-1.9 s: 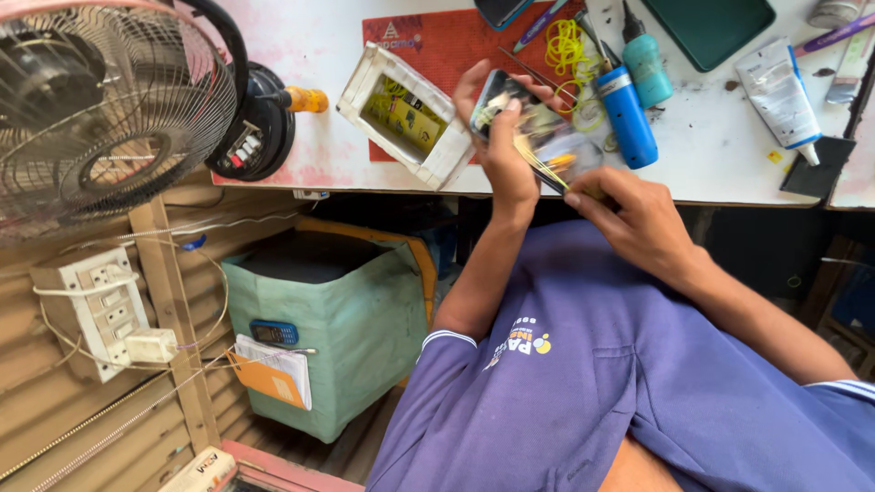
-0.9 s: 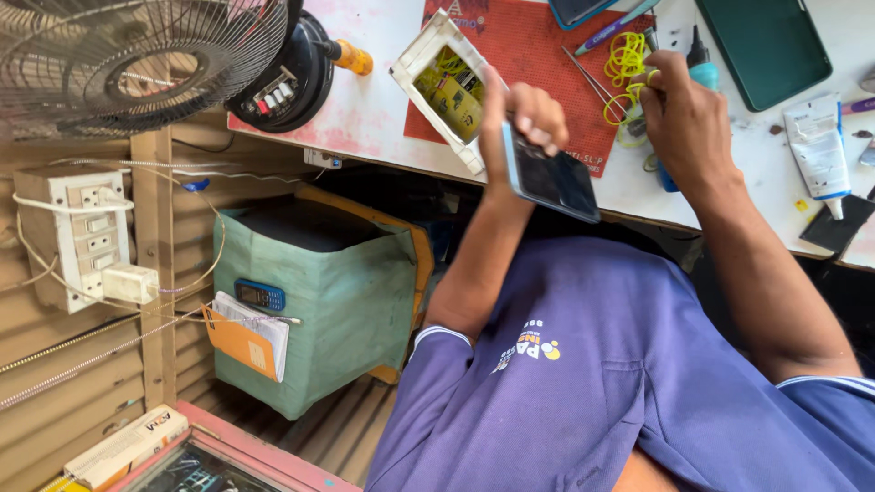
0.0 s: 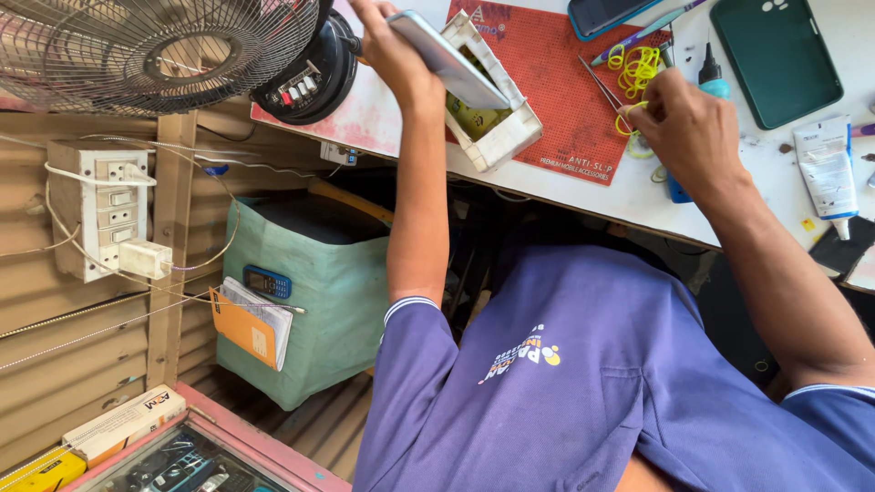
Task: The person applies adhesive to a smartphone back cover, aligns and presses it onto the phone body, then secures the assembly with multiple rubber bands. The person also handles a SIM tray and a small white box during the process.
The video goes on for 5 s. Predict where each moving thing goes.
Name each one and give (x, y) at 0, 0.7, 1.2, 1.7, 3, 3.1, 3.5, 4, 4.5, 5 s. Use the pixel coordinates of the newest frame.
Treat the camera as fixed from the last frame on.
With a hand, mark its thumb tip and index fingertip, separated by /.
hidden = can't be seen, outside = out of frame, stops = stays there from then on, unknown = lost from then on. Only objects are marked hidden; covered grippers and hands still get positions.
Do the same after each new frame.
silver smartphone with black screen: (448, 60) (478, 75) (480, 81) (452, 75) (496, 151) (529, 159) (617, 186) (554, 161) (567, 156) (643, 179)
yellow rubber band: (630, 119) (514, 171) (531, 167) (642, 158) (656, 195) (663, 192) (666, 165) (590, 163) (641, 176) (613, 184)
left hand: outside/(384, 29) outside/(447, 12) (514, 106)/(473, 20) (465, 89)/(434, 56) (475, 130)/(456, 96) (516, 139)/(500, 105) (606, 201)/(622, 149) (554, 139)/(547, 90) (559, 134)/(554, 80) (611, 182)/(642, 133)
right hand: (629, 111)/(658, 103) (549, 184)/(543, 167) (547, 182)/(539, 170) (656, 142)/(668, 128) (846, 301)/(833, 242) outside/(858, 213) (663, 196)/(633, 145) (650, 208)/(663, 199) outside/(829, 216) (617, 206)/(633, 168)

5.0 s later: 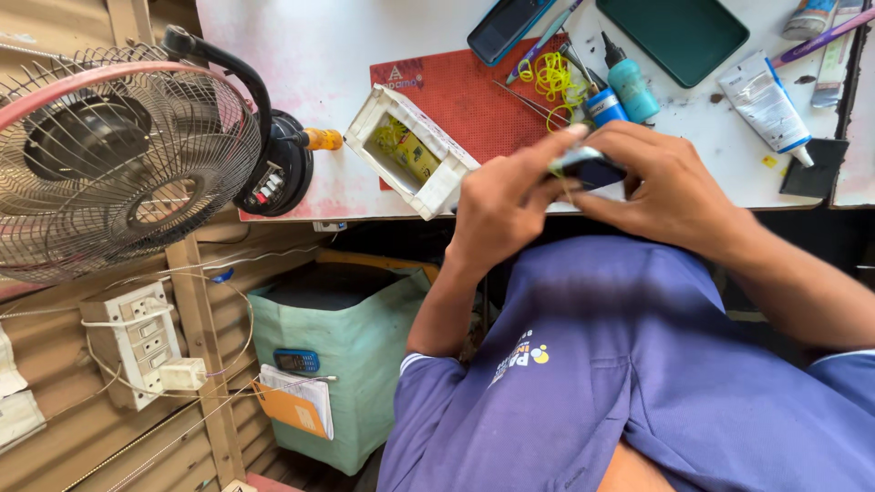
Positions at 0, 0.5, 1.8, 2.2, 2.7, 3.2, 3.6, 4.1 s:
silver smartphone with black screen: (588, 172) (518, 171) (493, 170) (520, 148) (578, 97) (564, 120) (503, 106) (617, 159)
yellow rubber band: (563, 184) (556, 175) (451, 158) (469, 137) (517, 111) (529, 190) (494, 176) hidden
yellow rubber band: hidden hidden (632, 127) (580, 149) (618, 101) (549, 130) (577, 139) (640, 147)
left hand: (562, 182)/(568, 133) (493, 161)/(473, 118) (457, 180)/(436, 155) (481, 158)/(454, 132) (528, 145)/(504, 103) (549, 146)/(529, 81) (488, 129)/(461, 74) (559, 175)/(597, 146)
right hand: (577, 201)/(581, 161) (810, 232)/(778, 207) (643, 122)/(639, 97) (569, 157)/(601, 80) (594, 140)/(606, 119) (571, 181)/(577, 154) (796, 185)/(773, 229) (624, 176)/(613, 126)

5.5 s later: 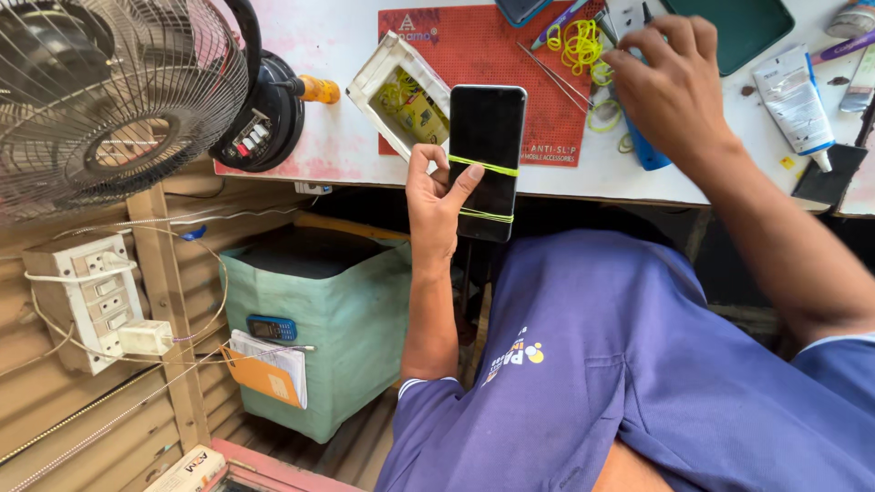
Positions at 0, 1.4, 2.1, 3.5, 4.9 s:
silver smartphone with black screen: (485, 161) (501, 120) (622, 160) (582, 114) (544, 159)
yellow rubber band: (485, 215) (468, 186) hidden (551, 175) (505, 211)
yellow rubber band: (484, 165) (491, 148) (575, 178) (568, 143) (535, 168)
yellow rubber band: hidden (570, 141) (620, 140) (627, 118) (570, 135)
left hand: (478, 169)/(448, 168) (478, 117)/(472, 78) (560, 163)/(594, 131) (543, 106)/(535, 50) (539, 142)/(545, 92)
right hand: (627, 76)/(617, 66) (670, 201)/(671, 210) (598, 170)/(588, 131) (798, 180)/(786, 192) (594, 170)/(599, 100)

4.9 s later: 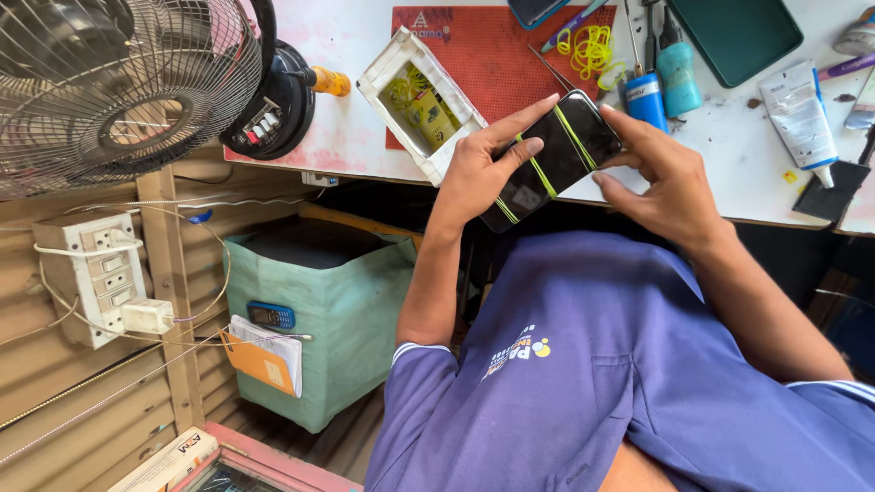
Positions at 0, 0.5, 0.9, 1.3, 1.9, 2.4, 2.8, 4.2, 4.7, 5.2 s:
silver smartphone with black screen: (547, 160) (553, 160) (557, 133) (538, 112) stops
small white box with window: (421, 105) (421, 105) (421, 105) (399, 109) stops
yellow rubber band: (506, 209) (512, 210) (561, 178) (560, 143) stops
yellow rubber band: (539, 169) (546, 171) (555, 129) (533, 111) stops
yellow rubber band: (574, 138) (587, 132) (543, 87) (514, 77) stops
bunch of yellow rubber bands: (592, 51) (592, 51) (592, 51) (592, 51) (478, 82) (413, 110) (413, 110) hidden hidden hidden
left hand: (544, 145)/(553, 96) (543, 146)/(550, 99) (524, 147)/(497, 111) (468, 152)/(442, 137) (430, 164)/(423, 155) (364, 139)/(347, 123) (394, 149)/(390, 143) (566, 110)/(571, 103) (553, 96)/(552, 93) (547, 100)/(547, 95)
right hand: (598, 175)/(606, 106) (612, 165)/(610, 110) (585, 161)/(589, 106) (606, 82)/(592, 62) (487, 83)/(481, 70) (645, 57)/(639, 43) (614, 67)/(613, 60) unknown

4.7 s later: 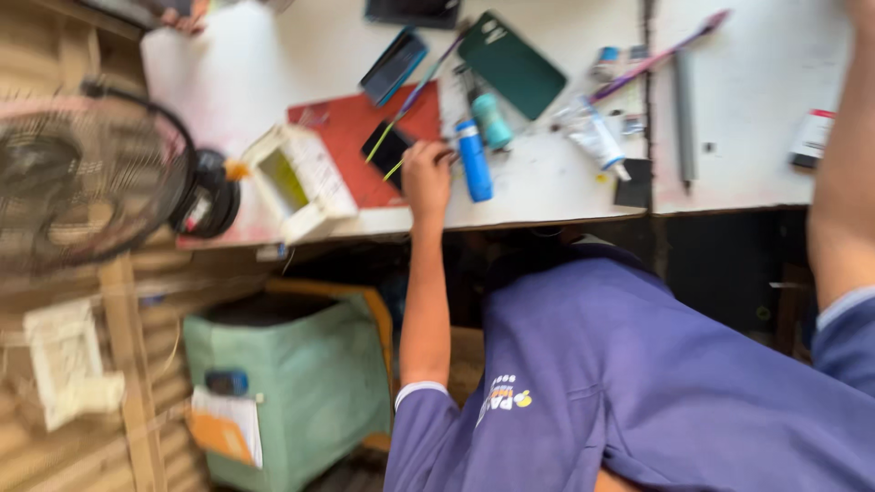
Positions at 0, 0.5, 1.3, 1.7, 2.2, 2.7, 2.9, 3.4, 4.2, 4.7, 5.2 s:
smartphone with lit dial pad: hidden (803, 38) (747, 29) (748, 41) (740, 47) (737, 50) (739, 50) (744, 32) (726, 46) (728, 47) (718, 49)
left hand: (450, 151)/(448, 149) (446, 155)/(443, 151) (276, 194)/(273, 198) (266, 196)/(271, 201) (263, 198)/(269, 201) (264, 194)/(266, 198) (264, 191)/(265, 195) (263, 186)/(264, 188) (261, 187)/(264, 189) stops

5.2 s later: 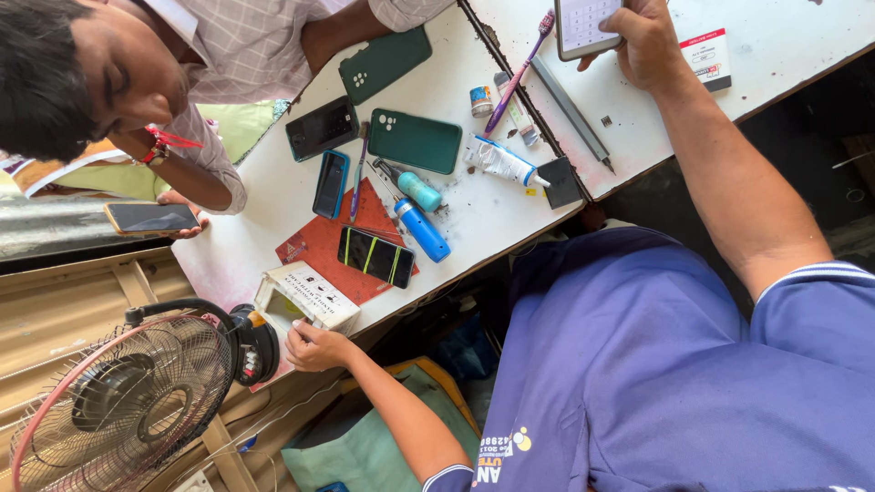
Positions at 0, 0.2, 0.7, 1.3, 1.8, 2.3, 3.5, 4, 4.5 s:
right hand: (598, 16)/(576, 2) (586, 27)/(576, 17) outside/(586, 13) outside/(587, 5) (604, 14)/(585, 19) outside/(584, 7) (591, 21)/(580, 14) (584, 12)/(580, 20) (607, 37)/(569, 32)

